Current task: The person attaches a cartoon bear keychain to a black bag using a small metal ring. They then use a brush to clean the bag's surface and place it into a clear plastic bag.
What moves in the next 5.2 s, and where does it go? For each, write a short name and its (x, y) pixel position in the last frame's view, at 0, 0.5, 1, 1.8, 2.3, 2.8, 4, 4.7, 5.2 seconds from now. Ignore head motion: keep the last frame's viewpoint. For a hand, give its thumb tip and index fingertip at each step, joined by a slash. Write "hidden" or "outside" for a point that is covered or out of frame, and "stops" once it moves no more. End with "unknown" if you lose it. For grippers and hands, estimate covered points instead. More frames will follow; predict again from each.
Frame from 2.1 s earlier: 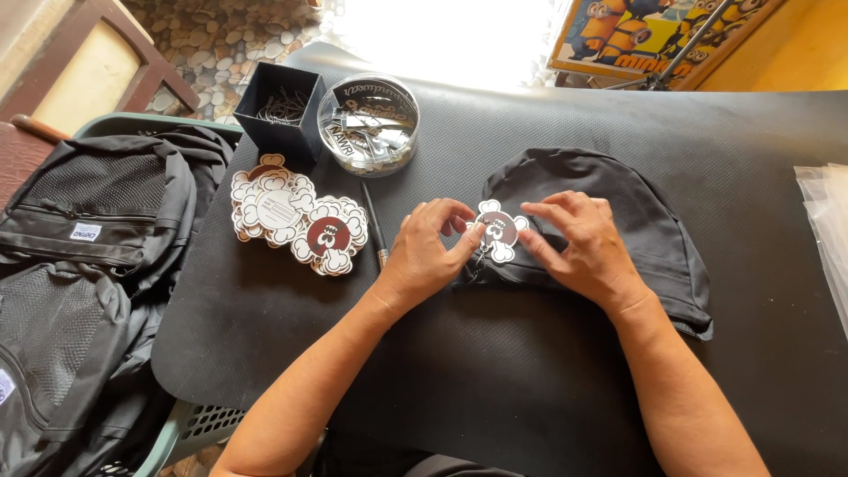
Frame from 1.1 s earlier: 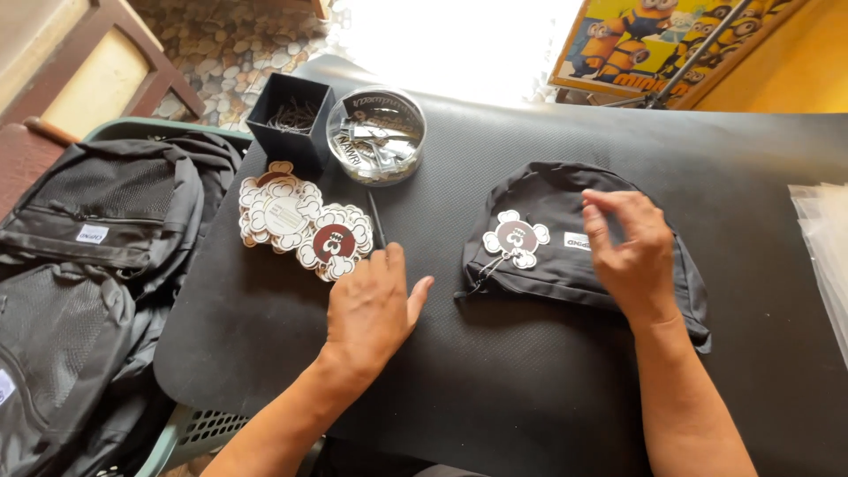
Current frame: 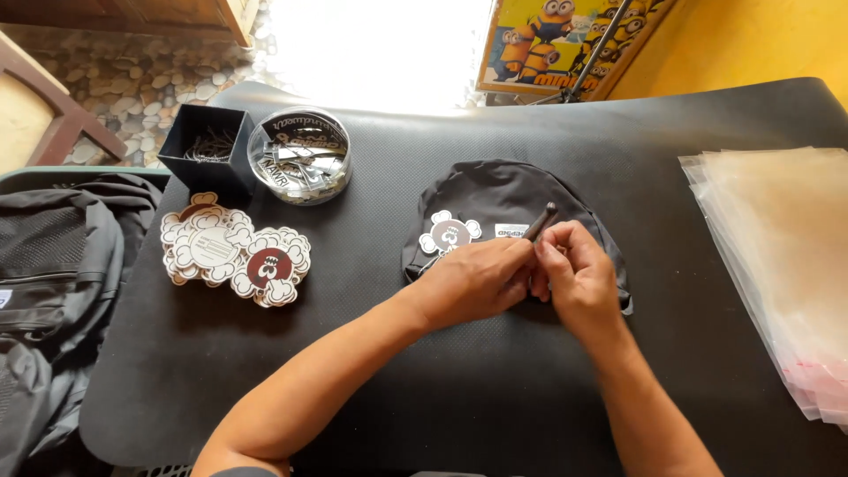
black waist bag: (517, 225) (517, 225) (504, 223) (512, 231) (499, 238) (505, 237) stops
black-handled makeup brush: (534, 229) (500, 175) (508, 166) (633, 213) (612, 250) (541, 214) (595, 296) (651, 312) (504, 250)
left hand: (524, 277)/(525, 263) (517, 272)/(505, 252) (510, 267)/(500, 255) (485, 257)/(488, 248) (473, 267)/(482, 255) (440, 310)/(407, 251) stops
right hand: (546, 238)/(540, 246) (517, 235)/(505, 225) (493, 194)/(495, 191) (600, 211)/(607, 211) (589, 245)/(590, 232) (529, 211)/(520, 210) (592, 282)/(582, 288) (630, 295)/(621, 296) (497, 238)/(491, 231)

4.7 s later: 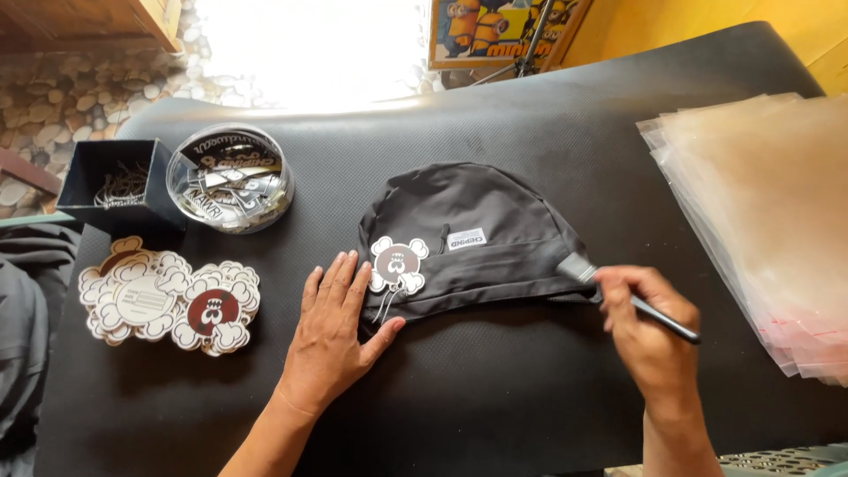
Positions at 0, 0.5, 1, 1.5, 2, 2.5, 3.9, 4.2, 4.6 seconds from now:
black-handled makeup brush: (623, 295) (463, 254) (438, 221) (621, 183) (627, 198) (628, 200) (571, 180) (534, 174) (453, 171)
left hand: (401, 322)/(368, 269) (404, 323)/(365, 266) (404, 324)/(358, 268) (400, 323)/(364, 271) (453, 218)/(465, 173) (468, 198)/(482, 186) (520, 271)/(479, 212) (522, 270)/(476, 216) (513, 272)/(478, 208)
right hand: (600, 281)/(591, 282) (454, 241)/(447, 234) (426, 212)/(421, 213) (616, 166)/(609, 170) (618, 187)/(615, 186) (620, 186)/(616, 184) (586, 158)/(590, 172) (531, 163)/(537, 172) (441, 166)/(443, 169)

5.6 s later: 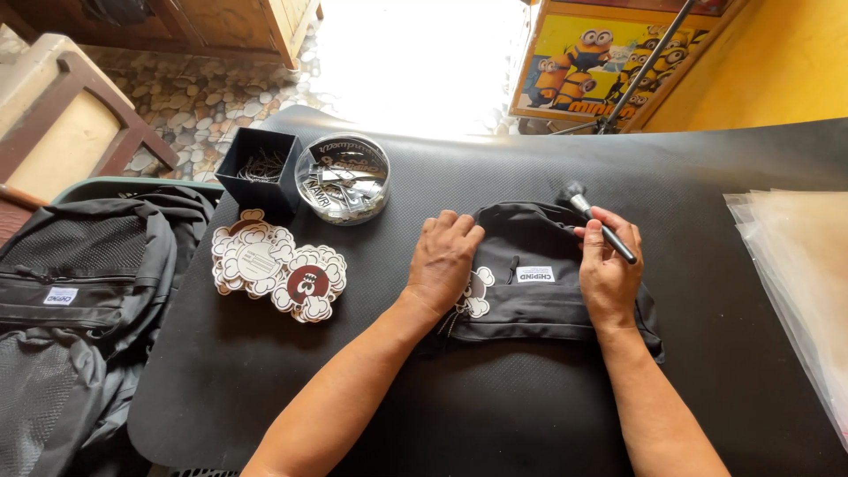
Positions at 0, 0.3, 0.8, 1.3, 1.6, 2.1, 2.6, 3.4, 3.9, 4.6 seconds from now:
black-handled makeup brush: (596, 224) (545, 224) (588, 215) (595, 251) (657, 275) (593, 343) (580, 347) (601, 324) (563, 231) (788, 361)
left hand: (466, 240)/(474, 243) (463, 244)/(469, 250) (457, 234)/(459, 222) (457, 228)/(451, 224) (455, 229)/(451, 226) (455, 229)/(450, 225) (465, 253)/(449, 228) (455, 341)/(436, 299) (455, 344)/(434, 304) (441, 348)/(432, 299)
right hand: (595, 221)/(595, 211) (543, 223)/(542, 211) (570, 214)/(572, 209) (586, 252)/(585, 246) (645, 273)/(646, 274) (602, 341)/(595, 331) (563, 353)/(569, 337) (601, 327)/(600, 309) (543, 240)/(546, 228) (799, 347)/(793, 356)

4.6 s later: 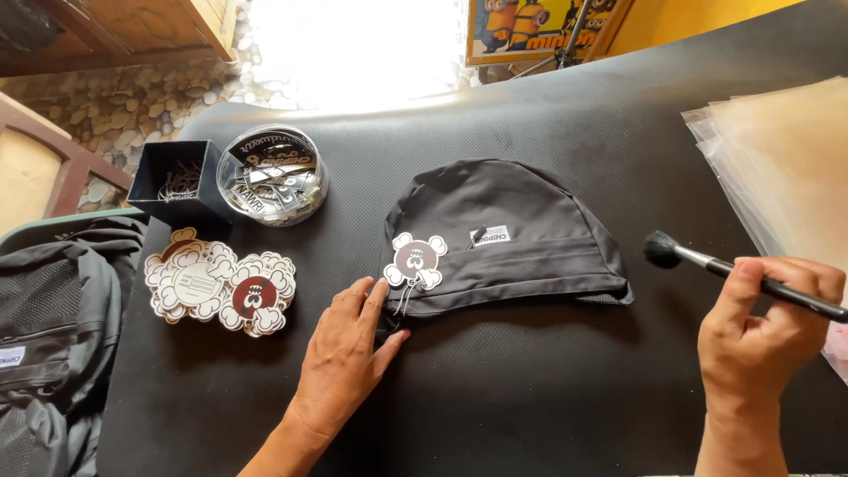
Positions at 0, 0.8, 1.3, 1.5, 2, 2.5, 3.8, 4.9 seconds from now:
black waist bag: (501, 238) (497, 238) (539, 245) (523, 266) (492, 264) stops
black-handled makeup brush: (749, 278) (669, 297) (758, 248) (720, 156) (604, 174) (440, 243) (571, 236) (535, 241)
left hand: (403, 329)/(383, 282) (383, 305)/(410, 281) (358, 257)/(366, 231) (358, 205)/(364, 195) (391, 214)/(385, 202) stops
right hand: (757, 262)/(753, 271) (617, 304)/(602, 267) (695, 234)/(703, 210) (667, 180)/(690, 180) (603, 164)/(602, 165) (430, 239)/(427, 242) (569, 243)/(566, 227) (537, 239)/(529, 246)

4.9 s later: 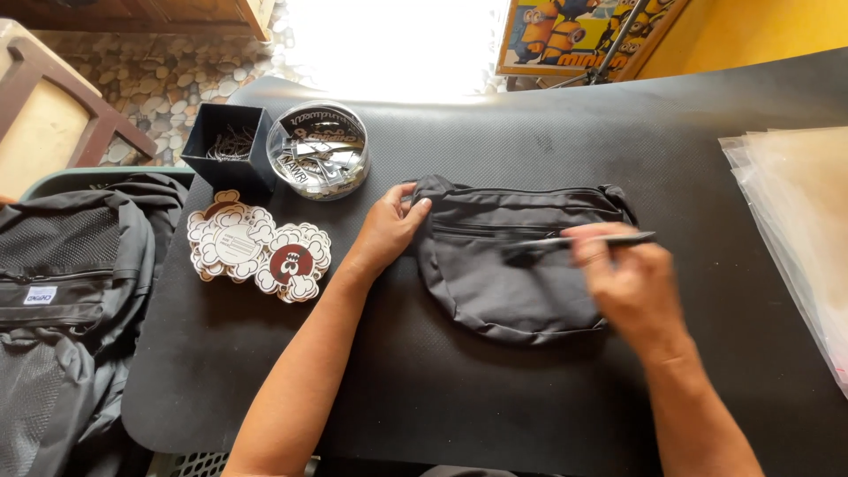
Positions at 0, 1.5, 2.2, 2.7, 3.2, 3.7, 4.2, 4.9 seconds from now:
black waist bag: (522, 261) (529, 259) (523, 248) stops
black-handled makeup brush: (579, 244) (675, 265) (710, 280) (546, 299) (599, 272) (534, 261) (545, 234) (507, 250)
brown and white cartoon tag: hidden hidden (450, 264) (450, 264) (455, 259) (429, 238) (435, 243) (437, 258)
left hand: (431, 203)/(427, 190) (454, 214)/(449, 171) (393, 288)/(426, 284) (443, 305)/(433, 266) (466, 288)/(444, 249) (434, 270)/(403, 217) (449, 277)/(415, 219) (437, 317)/(403, 287)
right hand: (582, 241)/(571, 248) (640, 234)/(640, 217) (687, 274)/(677, 268) (566, 298)/(559, 286) (607, 275)/(604, 268) (528, 272)/(523, 260) (537, 233)/(532, 229) (518, 250)/(506, 241)

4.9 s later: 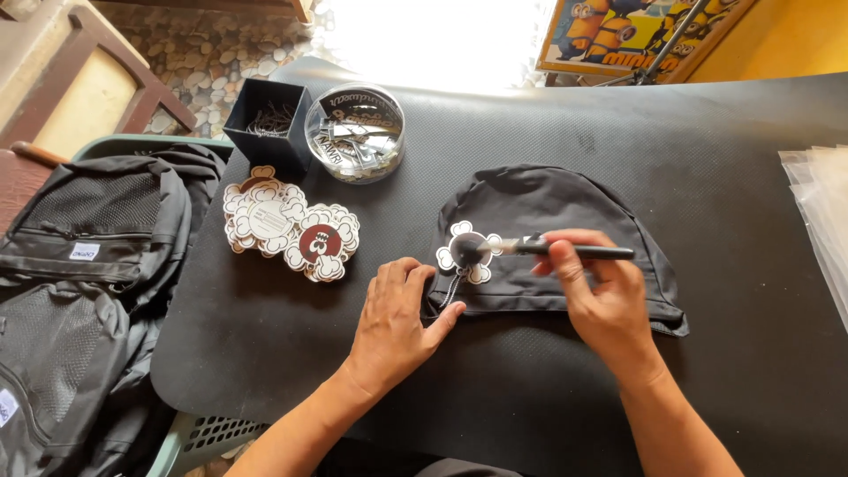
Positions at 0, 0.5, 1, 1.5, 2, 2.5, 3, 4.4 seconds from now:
black-handled makeup brush: (543, 248) (559, 205) (636, 223) (676, 307) (725, 279) (672, 227) (710, 232) (671, 262)
left hand: (462, 309)/(430, 276) (461, 310)/(430, 278) (458, 309)/(431, 278) (450, 301)/(430, 267) (544, 288)/(532, 268) (541, 276)/(545, 267) (527, 269)/(538, 281) (439, 308)/(424, 275)
right hand: (555, 248)/(543, 238) (546, 218)/(540, 202) (643, 228)/(638, 218) (707, 300)/(697, 299) (747, 266)/(730, 272) (700, 214)/(685, 218) (719, 202)/(728, 212) (668, 256)/(673, 257)

